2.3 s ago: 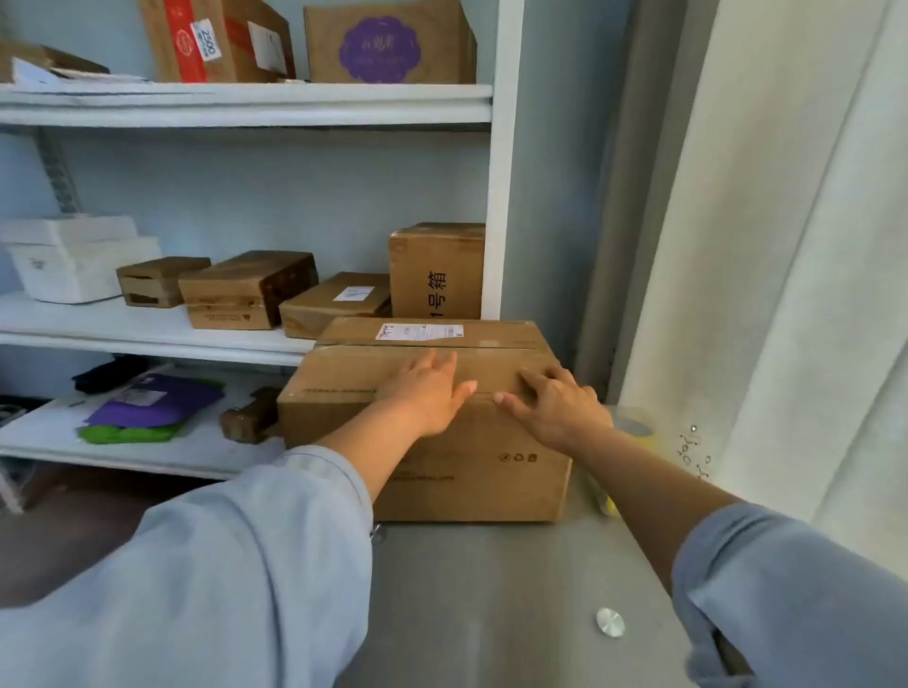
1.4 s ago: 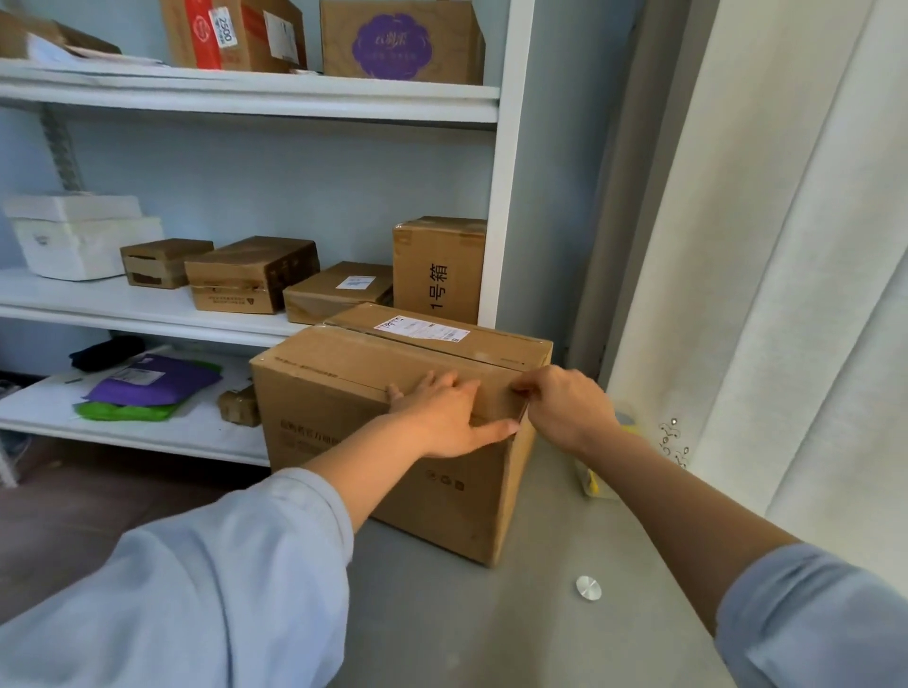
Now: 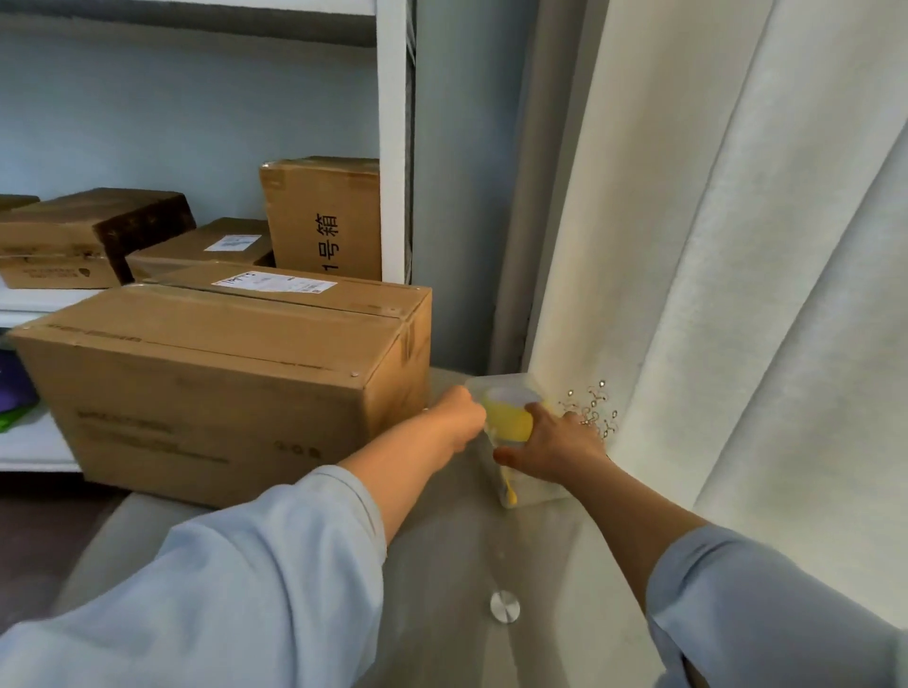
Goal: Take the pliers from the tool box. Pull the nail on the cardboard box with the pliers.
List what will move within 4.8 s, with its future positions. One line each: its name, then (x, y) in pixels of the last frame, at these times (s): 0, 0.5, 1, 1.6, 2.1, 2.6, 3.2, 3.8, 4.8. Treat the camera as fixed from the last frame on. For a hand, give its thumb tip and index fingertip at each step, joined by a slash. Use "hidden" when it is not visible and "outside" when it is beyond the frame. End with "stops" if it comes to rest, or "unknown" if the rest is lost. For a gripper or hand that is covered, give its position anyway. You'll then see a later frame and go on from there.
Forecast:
clear plastic tool box with hinged lid: (516, 440) (527, 479) (516, 470) (514, 473) (517, 474) (520, 497) (520, 497) (520, 497) (491, 469)
yellow and black needle-nose pliers: (508, 479) (508, 479) (508, 479) (496, 470) (500, 446) (528, 423) (476, 436) (432, 563) (424, 548)
yellow tape roll: (508, 416) (508, 416) (508, 416) (508, 416) (519, 425) (511, 445) (496, 480) stops
left hand: (475, 414)/(476, 403) (475, 424)/(478, 419) (486, 443)/(512, 442) (472, 465)/(473, 426) (474, 458)/(478, 384) (502, 431)/(505, 421) (500, 398)/(502, 441) (469, 519)/(439, 486) (454, 500)/(443, 493)
right hand: (490, 452)/(531, 406) (512, 409)/(537, 416) (561, 442)/(550, 423) (527, 464)/(533, 441) (528, 421)/(539, 410) (551, 356)/(559, 371) (515, 416)/(497, 424) (567, 459)/(571, 462) (581, 432)/(628, 414)

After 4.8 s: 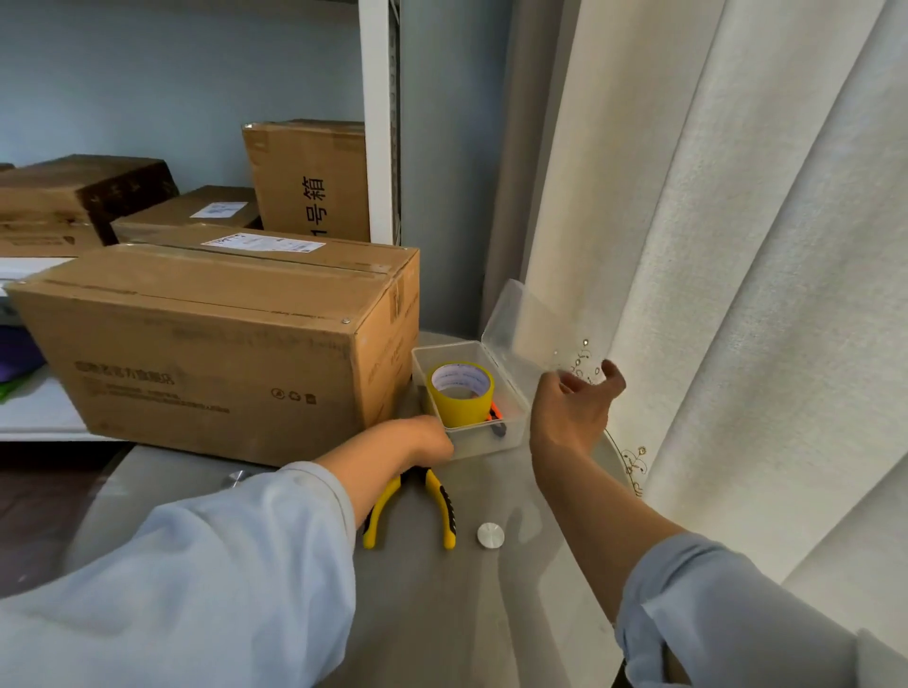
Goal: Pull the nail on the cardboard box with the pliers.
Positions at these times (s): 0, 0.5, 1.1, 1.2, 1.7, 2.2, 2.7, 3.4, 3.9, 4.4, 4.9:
large brown cardboard box with white label: (224, 345) (224, 345) (224, 345) (235, 354) (204, 353) (225, 360) (221, 373) (208, 388) (213, 385) (207, 386) (204, 386)
clear plastic tool box with hinged lid: (472, 401) (479, 376) (483, 393) stops
yellow and black needle-nose pliers: (413, 489) (413, 489) (413, 489) (413, 489) (413, 489) (406, 481) (464, 409) (412, 320) (469, 365) (478, 370) (477, 370)
left hand: (442, 443)/(431, 439) (457, 421)/(470, 400) (309, 337)/(345, 243) (264, 349)/(286, 272) (276, 356)/(292, 321) (326, 341)/(337, 320) (348, 347)/(347, 333) (366, 378)/(370, 313) (394, 370)/(392, 311) (387, 379)/(389, 305) (379, 386)/(388, 306)
right hand: (559, 378)/(603, 361) (477, 409)/(485, 372) (386, 328)/(395, 298) (345, 318)/(366, 288) (357, 325)/(351, 319) (362, 493)/(432, 469) (442, 406)/(450, 418) (399, 339)/(419, 323) (467, 384)/(473, 365) (478, 389)/(479, 363) (469, 378)/(476, 350)

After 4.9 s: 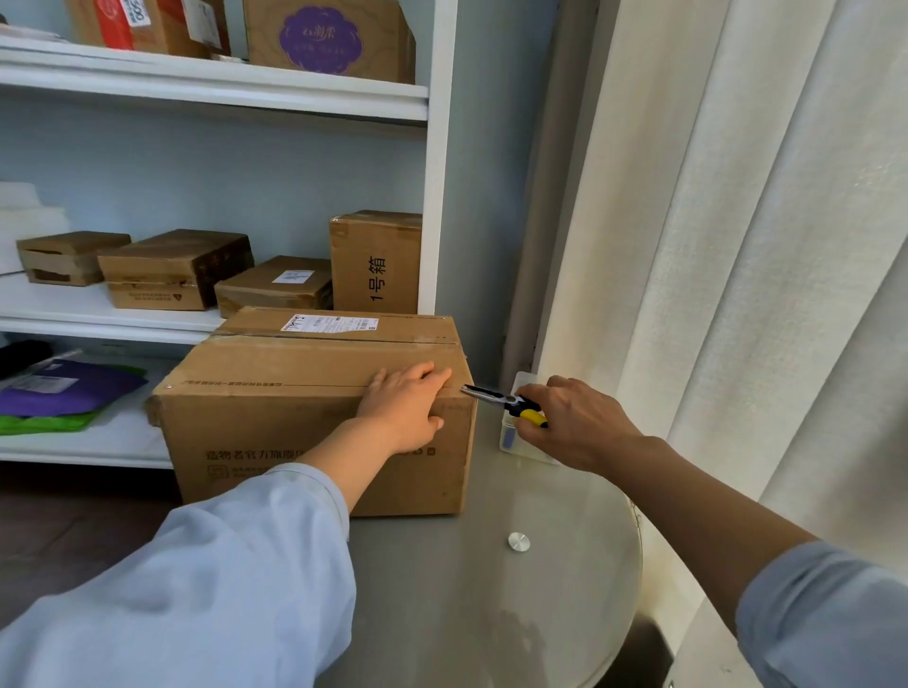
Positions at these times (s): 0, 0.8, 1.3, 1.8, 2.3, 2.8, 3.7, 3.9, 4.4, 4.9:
yellow and black needle-nose pliers: (515, 404) (519, 409) (518, 402) (515, 405) (504, 415) (511, 412) (508, 414) (512, 407) (542, 406) (521, 497)
silver nail: (463, 389) (465, 389) (465, 387) (461, 389) (460, 381) (463, 385) (466, 377) (470, 368) (503, 376) (495, 488)
left hand: (444, 414)/(450, 358) (437, 415)/(450, 357) (437, 416)/(450, 358) (447, 397)/(453, 365) (451, 386)/(459, 368) (447, 392)/(457, 374) (447, 392)/(461, 375) (447, 392)/(459, 374) (460, 357)/(476, 344) (476, 383)/(478, 358)
right hand: (510, 409)/(513, 391) (511, 413)/(514, 392) (512, 403)/(519, 397) (504, 406)/(513, 396) (496, 416)/(505, 406) (503, 413)/(513, 402) (500, 415)/(510, 408) (502, 407)/(513, 401) (533, 409)/(548, 418) (528, 498)/(538, 487)

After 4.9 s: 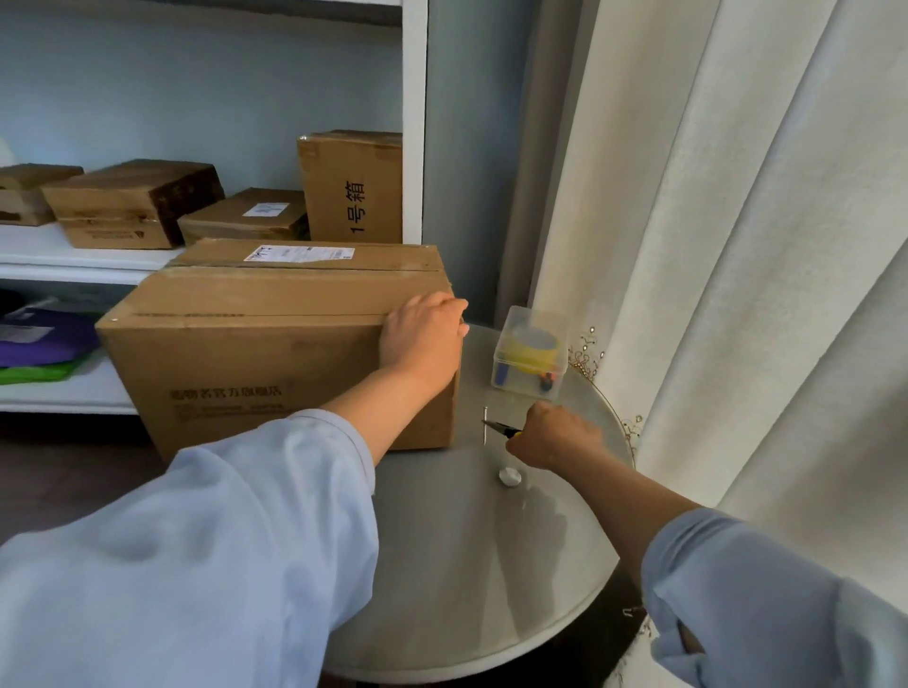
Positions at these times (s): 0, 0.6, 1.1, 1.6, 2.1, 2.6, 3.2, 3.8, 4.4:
large brown cardboard box with white label: (281, 346) (287, 346) (287, 345) (296, 342) (323, 342) (321, 345) (285, 353) (295, 351) (290, 346)
yellow and black needle-nose pliers: (512, 433) (519, 373) (378, 279) (245, 294) (180, 296) (196, 293) (277, 311) (295, 328) (317, 316)
left hand: (462, 312)/(464, 285) (463, 320)/(474, 294) (391, 252)/(393, 277) (267, 308)/(246, 301) (211, 318)/(183, 322) (225, 310)/(197, 301) (274, 323)/(309, 274) (281, 334)/(321, 296) (317, 329)/(348, 286)
right hand: (519, 434)/(531, 422) (508, 381)/(518, 401) (398, 276)/(371, 289) (288, 301)/(290, 290) (370, 292)/(354, 278) (195, 367)/(238, 306) (314, 380)/(333, 294) (351, 359)/(371, 302) (368, 357)/(374, 303)

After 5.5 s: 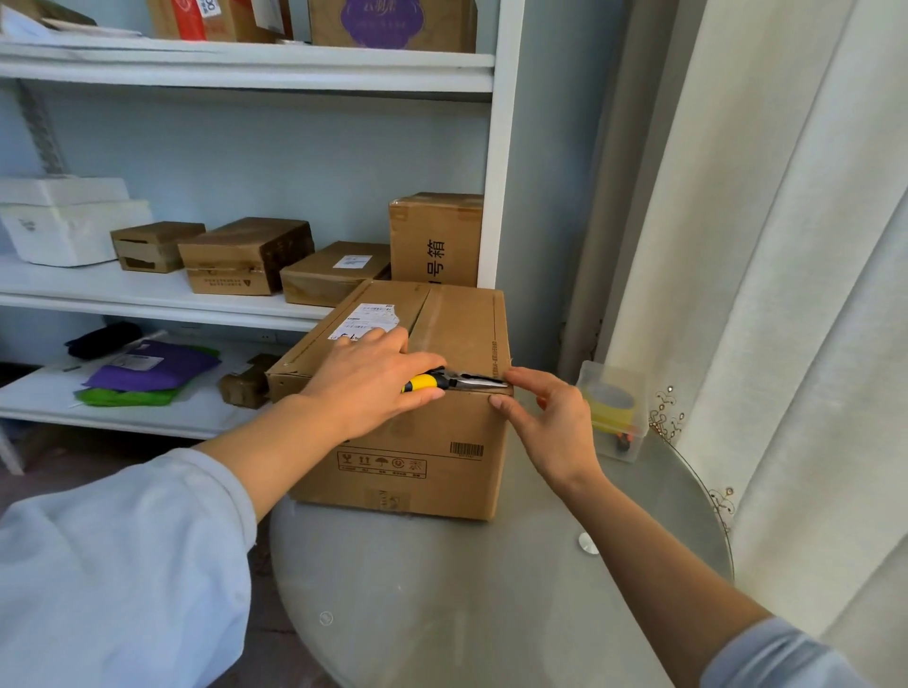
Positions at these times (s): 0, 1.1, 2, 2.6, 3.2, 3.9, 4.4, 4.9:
large brown cardboard box with white label: (394, 400) (394, 400) (392, 398) (393, 399) (400, 397) (399, 396) (437, 386) (438, 387)
yellow and black needle-nose pliers: (443, 380) (444, 381) (441, 374) (444, 379) (456, 375) (479, 370) (526, 359) (528, 358)
silver nail: (508, 384) (511, 384) (509, 371) (507, 375) (514, 371) (556, 348) (559, 446) (571, 481)
left hand: (447, 382)/(454, 345) (448, 384)/(456, 341) (447, 379)/(453, 346) (449, 383)/(454, 355) (462, 375)/(463, 351) (489, 383)/(472, 351) (534, 367)/(498, 344) (535, 365)/(500, 342)
right hand: (493, 395)/(504, 368) (497, 392)/(505, 367) (512, 372)/(506, 368) (510, 364)/(505, 358) (513, 354)/(513, 354) (566, 314)/(559, 321) (560, 455)/(565, 459) (569, 482)/(578, 485)

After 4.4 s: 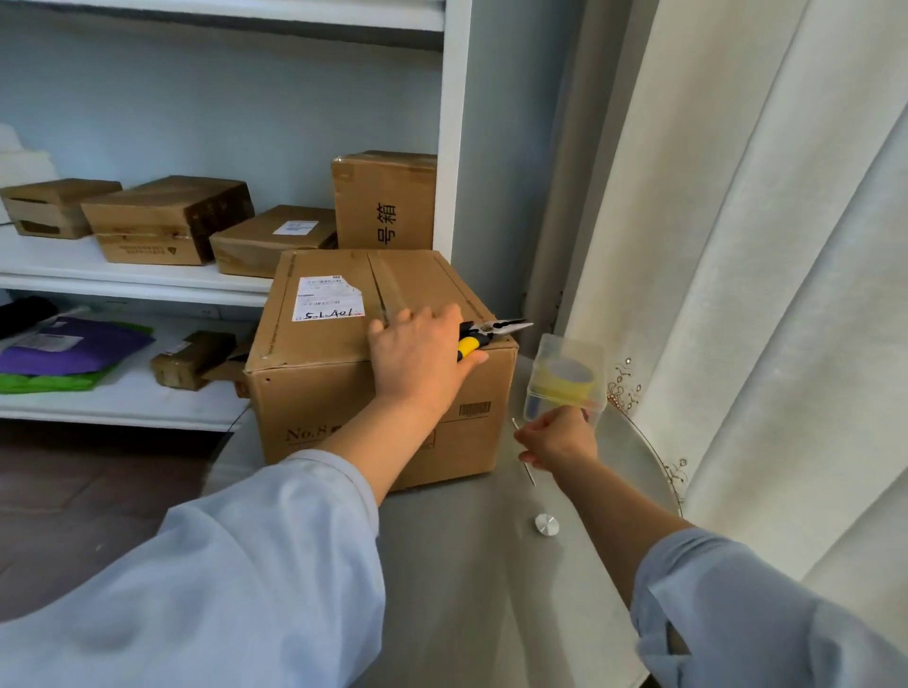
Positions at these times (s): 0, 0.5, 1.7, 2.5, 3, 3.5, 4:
large brown cardboard box with white label: (380, 366) (382, 367) (377, 377) (300, 387) (274, 388) stops
yellow and black needle-nose pliers: (480, 335) (482, 334) (309, 327) (292, 344) (333, 360) (361, 357) (369, 361)
silver nail: (516, 426) (528, 460) (538, 477) stops
left hand: (488, 343)/(449, 318) (489, 341)/(451, 316) (264, 354)/(284, 327) (251, 350)/(283, 335) (344, 384)/(349, 341) (375, 371)/(385, 323) (384, 378)/(400, 321)
right hand: (517, 434)/(522, 439) (527, 461)/(536, 463) (327, 409)/(358, 334) (363, 406)/(409, 326) (393, 407)/(425, 328) (418, 403)/(439, 328) (415, 401)/(438, 329)

